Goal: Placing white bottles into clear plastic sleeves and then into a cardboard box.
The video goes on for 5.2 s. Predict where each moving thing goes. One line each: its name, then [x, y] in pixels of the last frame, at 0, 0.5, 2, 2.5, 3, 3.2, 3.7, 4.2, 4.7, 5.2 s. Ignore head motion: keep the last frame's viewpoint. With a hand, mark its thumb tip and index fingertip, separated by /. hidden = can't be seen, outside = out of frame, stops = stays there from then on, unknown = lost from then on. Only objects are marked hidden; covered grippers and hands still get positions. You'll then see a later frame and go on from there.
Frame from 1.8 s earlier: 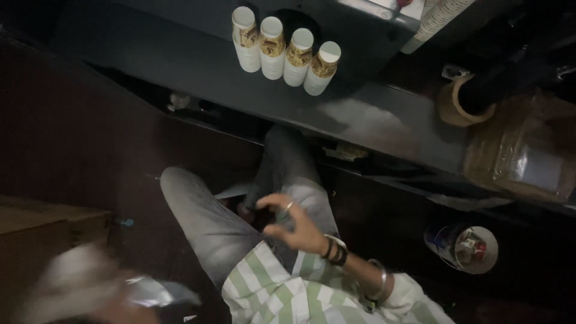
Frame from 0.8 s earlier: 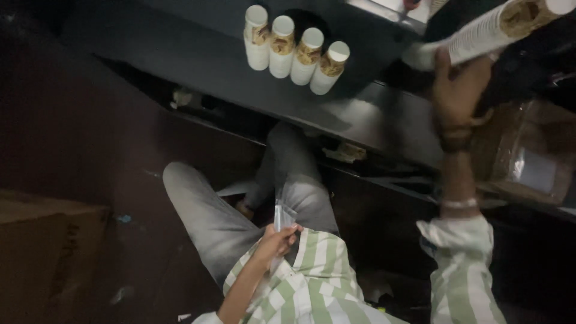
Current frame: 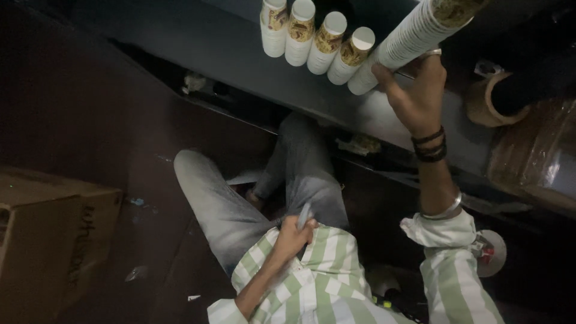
stack of white paper cups: [414, 38] [427, 24] [474, 47] [442, 75] [443, 48] stops
stack of white paper cups: hidden hidden [395, 82] [395, 82] [395, 82] [400, 85] [469, 88] [417, 105] [422, 86] [396, 86]
left hand: [312, 221]/[316, 228] [313, 219]/[316, 228] [313, 218]/[316, 226] [313, 218]/[316, 226] [312, 217]/[314, 227] [312, 215]/[313, 226] [315, 214]/[316, 224] [314, 214]/[316, 225] [315, 216]/[316, 227] [313, 222]/[304, 197]
right hand: [374, 67]/[398, 47] [385, 56]/[409, 37] [433, 82]/[492, 54] [419, 84]/[446, 68] [406, 80]/[447, 51] [389, 89]/[410, 77] [440, 102]/[485, 91] [393, 111]/[433, 91] [396, 94]/[435, 70] [326, 178]/[340, 155]

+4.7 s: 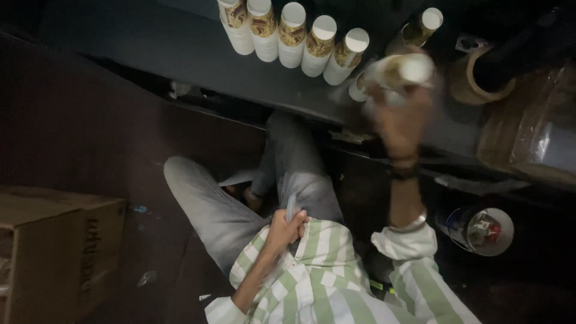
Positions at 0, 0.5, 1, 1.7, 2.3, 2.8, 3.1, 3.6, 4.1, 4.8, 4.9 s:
bundle of clear plastic sleeves: [291, 212] [283, 220] [270, 211] [249, 206] [245, 201] [239, 200] [252, 196] [279, 163] [314, 151] [267, 203] [265, 198]
stack of white paper cups: [396, 74] [372, 76] [372, 76] [372, 76] [372, 76] [372, 76] [372, 76] [372, 76] [359, 107] [296, 234] [294, 235]
clear plastic sleeve: hidden hidden hidden [262, 217] [262, 239] [261, 216] [274, 230] [320, 189] [359, 107] [296, 227] [294, 228]
left hand: [304, 212]/[307, 223] [300, 220]/[290, 195] [280, 231]/[275, 213] [257, 207]/[254, 199] [258, 208]/[264, 203] [254, 213]/[253, 204] [270, 210]/[271, 210] [305, 172]/[310, 173] [325, 133]/[327, 135] [280, 218]/[278, 204] [280, 213]/[281, 203]
right hand: [369, 85]/[405, 57] [308, 176]/[321, 151] [274, 191]/[280, 180] [271, 202]/[269, 201] [283, 199]/[278, 203] [274, 194]/[271, 194] [281, 206]/[277, 214] [345, 155]/[343, 155] [357, 104]/[370, 93] [290, 163]/[278, 170] [280, 174]/[271, 175]

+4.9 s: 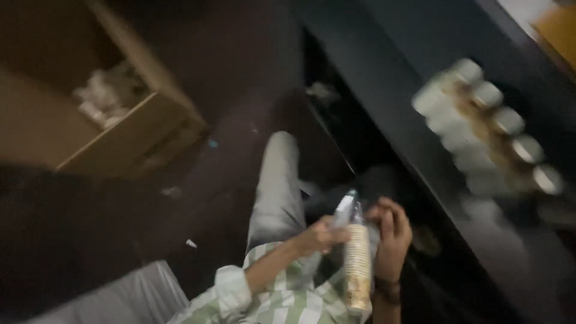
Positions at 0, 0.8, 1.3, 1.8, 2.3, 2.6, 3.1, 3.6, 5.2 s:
bundle of clear plastic sleeves: [341, 216] [235, 185] [336, 222] [328, 196] [317, 200] [311, 204] [307, 241] [448, 174] [191, 153]
stack of white paper cups: [358, 265] [45, 92] hidden hidden hidden hidden hidden hidden hidden
clear plastic sleeve: [358, 259] [45, 92] hidden hidden hidden hidden hidden hidden hidden
clear plastic sleeve: hidden hidden hidden [337, 215] [349, 243] [327, 215] [320, 245] [497, 202] hidden
left hand: [346, 237]/[347, 230] [245, 180]/[254, 171] [332, 250]/[336, 198] [334, 208]/[333, 208] [328, 207]/[334, 207] [325, 214]/[329, 214] [311, 244]/[312, 232] [476, 185]/[487, 184] [230, 170]/[241, 171]
right hand: [385, 212]/[372, 205] [354, 215]/[352, 206] [345, 227]/[348, 227] [351, 213]/[353, 210] [371, 242]/[368, 226] [347, 217]/[344, 203] [330, 248]/[325, 248] [555, 195]/[559, 192] [543, 204]/outside

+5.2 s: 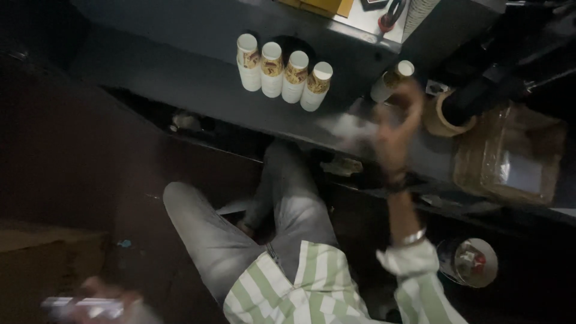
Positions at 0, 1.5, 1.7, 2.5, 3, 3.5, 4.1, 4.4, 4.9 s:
bundle of clear plastic sleeves: [88, 308] [274, 239] [273, 237] stops
stack of white paper cups: [419, 14] [378, 80] [374, 65] [372, 57] [403, 56] [385, 96] [385, 75] [430, 71] [374, 118]
left hand: [147, 281]/[159, 271] [281, 229]/[287, 237] stops
right hand: [371, 109]/[394, 91] [353, 101]/[370, 85] [332, 96]/[349, 75] [340, 88]/[359, 69] [368, 84]/[398, 56] [358, 119]/[379, 99] [351, 104]/[373, 85] [391, 105]/[432, 79] [353, 130]/[368, 124]

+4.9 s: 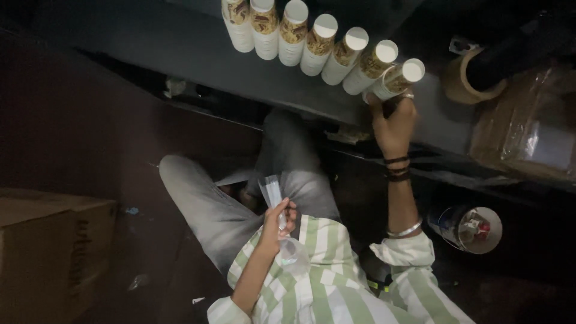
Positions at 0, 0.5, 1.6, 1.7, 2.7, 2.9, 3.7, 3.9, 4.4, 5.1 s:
bundle of clear plastic sleeves: [278, 207] [279, 199] [245, 210] [239, 213] [258, 202] [287, 247] [329, 159] [300, 178] [244, 228] [102, 290]
stack of white paper cups: [394, 82] [399, 97] [399, 97] [399, 97] [399, 97] [399, 97] [378, 142] [298, 216] [248, 272] outside
clear plastic sleeve: hidden hidden [233, 257] [230, 260] [240, 264] [263, 242] [365, 142] [287, 224] [226, 278] outside
left hand: [286, 200]/[292, 207] [288, 203]/[269, 183] [252, 211]/[259, 210] [248, 213]/[260, 210] [275, 212]/[278, 215] [295, 250]/[294, 244] [344, 150]/[347, 153] [316, 178]/[320, 178] [255, 231]/[266, 220] [88, 288]/[95, 265]
right hand: [369, 96]/[387, 89] [295, 189]/[299, 174] [272, 211]/[277, 215] [273, 202]/[276, 200] [284, 213]/[281, 219] [301, 250]/[297, 247] [376, 126]/[383, 120] [327, 184]/[319, 197] [276, 174]/[267, 179] [260, 189]/[253, 187]

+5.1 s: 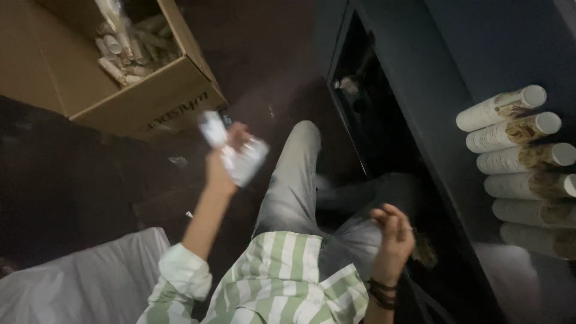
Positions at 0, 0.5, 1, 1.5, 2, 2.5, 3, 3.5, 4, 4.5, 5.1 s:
bundle of clear plastic sleeves: [229, 151] [358, 216] [355, 207] [353, 208] [349, 208] [352, 204] [401, 211] [439, 223] [344, 210] [318, 194] [321, 186]
stack of white paper cups: [540, 239] [540, 239] [540, 239] [540, 239] [540, 239] [540, 239] [540, 239] [516, 248] [329, 261] [331, 244] [127, 23]
clear plastic sleeve: hidden hidden [363, 232] [357, 237] [355, 235] [352, 241] [433, 257] [544, 253] [327, 256] [329, 239] [127, 23]
left hand: [229, 142]/[241, 132] [348, 227]/[363, 197] [361, 219]/[359, 219] [358, 220]/[359, 220] [361, 222]/[363, 222] [361, 229]/[358, 232] [418, 240]/[411, 245] [462, 234]/[461, 235] [355, 229]/[357, 225] [328, 216]/[334, 213] [322, 190]/[322, 170]
right hand: [391, 215]/[383, 206] [362, 217]/[370, 209] [378, 220]/[372, 223] [372, 227]/[367, 226] [375, 220]/[370, 209] [375, 234]/[363, 238] [458, 258]/[454, 255] [511, 245]/[525, 251] [361, 240]/[347, 248] [377, 235]/[375, 213] [350, 214]/[352, 202]

